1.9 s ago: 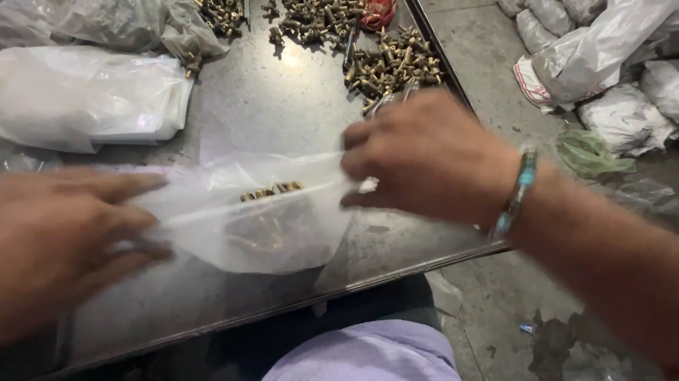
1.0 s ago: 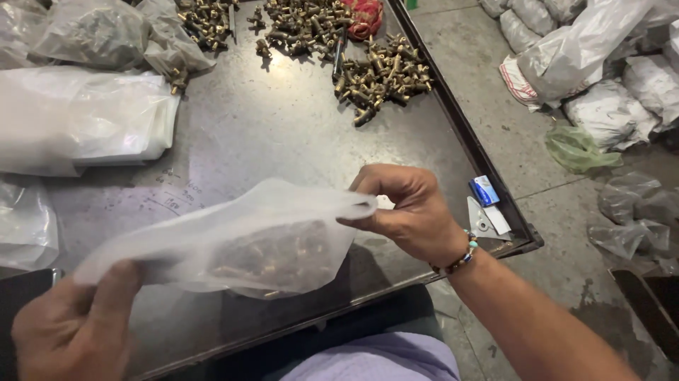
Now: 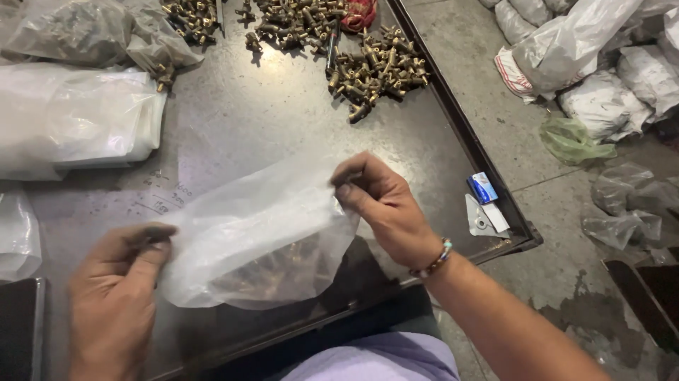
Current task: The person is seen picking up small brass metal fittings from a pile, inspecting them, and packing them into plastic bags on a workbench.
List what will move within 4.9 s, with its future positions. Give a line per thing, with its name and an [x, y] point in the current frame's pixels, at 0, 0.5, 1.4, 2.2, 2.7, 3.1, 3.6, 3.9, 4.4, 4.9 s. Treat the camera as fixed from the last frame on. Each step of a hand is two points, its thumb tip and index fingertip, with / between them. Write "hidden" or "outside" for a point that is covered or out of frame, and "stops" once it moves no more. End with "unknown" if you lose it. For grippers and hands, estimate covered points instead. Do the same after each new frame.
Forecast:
left hand: [163, 244]/[167, 230] [183, 249]/[192, 239] [201, 276]/[208, 264] [202, 272]/[192, 255] [229, 319]/[206, 270] [235, 307]/[215, 273] [241, 304]/[215, 272] [229, 294]/[210, 264] [246, 304]/[219, 275] [241, 303]/[217, 272]
right hand: [346, 186]/[351, 176] [330, 201]/[299, 189] [330, 209]/[319, 201] [320, 209]/[309, 199] [344, 247]/[308, 210] [332, 275]/[304, 209] [328, 270]/[310, 210] stops

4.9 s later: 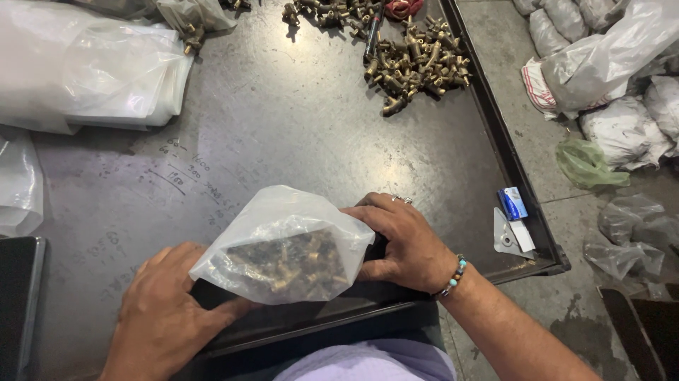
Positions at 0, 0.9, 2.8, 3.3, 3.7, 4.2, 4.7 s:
plastic bag of brass fittings: [284, 249] [276, 230] outside outside outside stops
pile of brass fittings: [417, 66] [417, 66] [417, 66] [417, 66] [417, 66] [417, 66] [417, 82]
left hand: [254, 301]/[229, 263] [245, 244]/[215, 287] unknown
right hand: [350, 278]/[341, 214] [338, 205]/[349, 232] outside [160, 45]/outside [331, 214]/[326, 187] [393, 152]/[415, 122] [374, 70]/[397, 35]

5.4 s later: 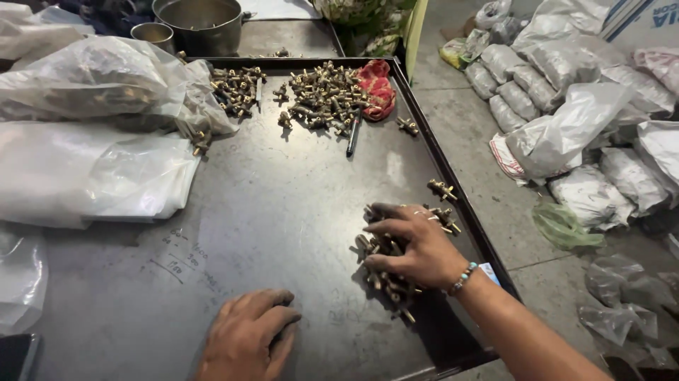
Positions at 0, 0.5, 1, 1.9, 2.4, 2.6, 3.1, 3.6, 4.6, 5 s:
brass valve fitting: [407, 126] [414, 113] [390, 165] [326, 333] [323, 337] [335, 333] [332, 336] [416, 335] [371, 337] [368, 352]
left hand: [288, 333]/[291, 314] [283, 337]/[287, 317] [290, 323]/[285, 296] [310, 341]/[302, 324] [315, 343]/[312, 329] [320, 343]/[315, 337] [314, 347]/[313, 348] [315, 338]/[303, 329] [342, 340]/[341, 328] [344, 349]/[341, 340]
right hand: [371, 256]/[374, 228] [417, 125]/[420, 105] [394, 174]/[390, 167] [342, 334]/[329, 307] [344, 319]/[331, 319] [340, 335]/[327, 305] [335, 331]/[328, 323] [422, 299]/[405, 296] [375, 331]/[367, 317] [373, 331]/[364, 332]

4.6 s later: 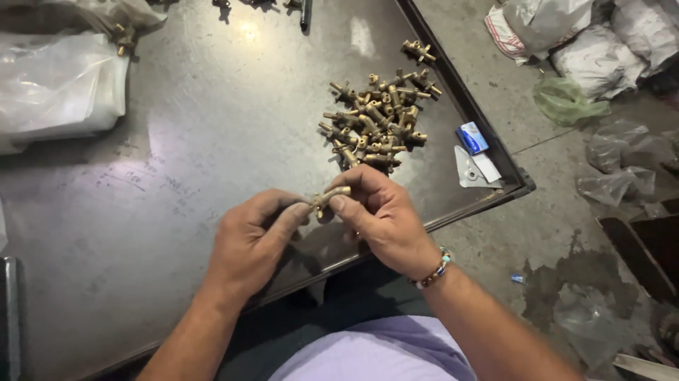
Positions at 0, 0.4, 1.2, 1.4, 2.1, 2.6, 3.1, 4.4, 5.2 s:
brass valve fitting: [329, 198] [325, 210] [320, 212] [323, 210] [327, 208] [332, 204] hidden hidden hidden
brass valve fitting: hidden hidden hidden hidden hidden hidden [350, 160] [327, 201] [330, 205]
left hand: [307, 214]/[307, 206] [307, 219]/[305, 213] [309, 217]/[304, 214] [308, 216]/[305, 216] [307, 223]/[307, 227] [314, 225]/[304, 217] [314, 219]/[305, 211] [309, 209]/[305, 209] [310, 221]/[312, 228]
right hand: [338, 201]/[332, 193] [338, 203]/[331, 209] [328, 209]/[323, 210] [329, 214]/[321, 204] [331, 217]/[324, 198] [346, 196]/[342, 197] [347, 172]/[358, 151] [337, 204]/[329, 187] [337, 209]/[332, 200]

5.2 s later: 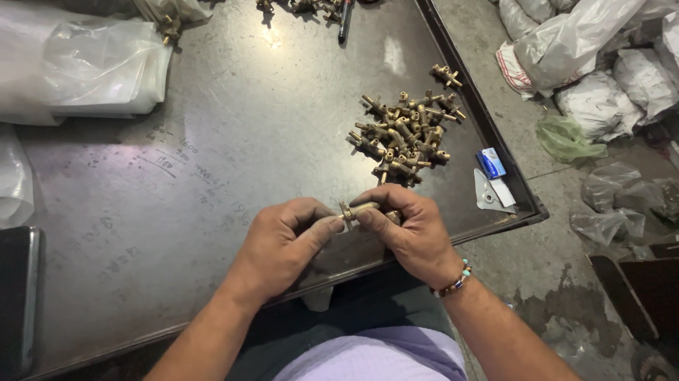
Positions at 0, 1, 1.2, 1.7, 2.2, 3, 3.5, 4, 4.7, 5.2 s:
brass valve fitting: [356, 212] [324, 238] stops
brass valve fitting: hidden [400, 174] [401, 174] [397, 180] [353, 215] [346, 219] [350, 216] [333, 209] hidden hidden
brass valve fitting: hidden hidden hidden hidden hidden [388, 187] [388, 187] [389, 193] [343, 225] [348, 214]
left hand: [337, 224]/[337, 232] [329, 212]/[318, 208] [325, 208]/[318, 205] [331, 217]/[319, 203] [342, 223]/[334, 211] [333, 228]/[328, 220] [322, 224]/[320, 232] [323, 218]/[314, 217] [330, 226]/[325, 220] [329, 225]/[324, 219]
right hand: [363, 216]/[357, 207] [389, 183]/[396, 162] [395, 181]/[408, 164] [400, 188]/[413, 179] [373, 199]/[363, 200] [364, 207]/[352, 218] [352, 231]/[344, 207] [380, 199]/[405, 191] [358, 236]/[363, 221] [367, 223]/[369, 204]

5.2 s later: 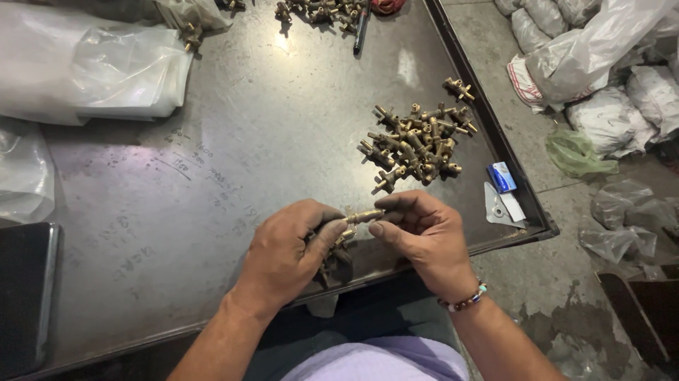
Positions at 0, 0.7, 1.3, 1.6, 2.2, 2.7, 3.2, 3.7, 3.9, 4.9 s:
brass valve fitting: [361, 217] [361, 216] [356, 229] [355, 231] [352, 236] [349, 236] hidden hidden hidden hidden
brass valve fitting: [387, 180] [387, 180] [387, 180] [387, 180] [387, 180] [387, 180] [389, 175] [356, 223] [350, 233] [345, 238]
left hand: [342, 227]/[336, 221] [346, 229]/[338, 220] [349, 235]/[342, 231] [346, 236]/[339, 235] [335, 233]/[329, 250] [336, 241]/[325, 236] [356, 270]/[353, 238] [333, 232]/[328, 210] [336, 242]/[333, 226] [329, 236]/[318, 252]
right hand: [378, 226]/[380, 208] [378, 222]/[378, 206] [368, 228]/[359, 226] [365, 233]/[358, 230] [360, 247]/[354, 228] [362, 225]/[362, 242] [396, 177]/[396, 163] [368, 216]/[362, 214] [361, 218]/[355, 226] [353, 248]/[347, 225]

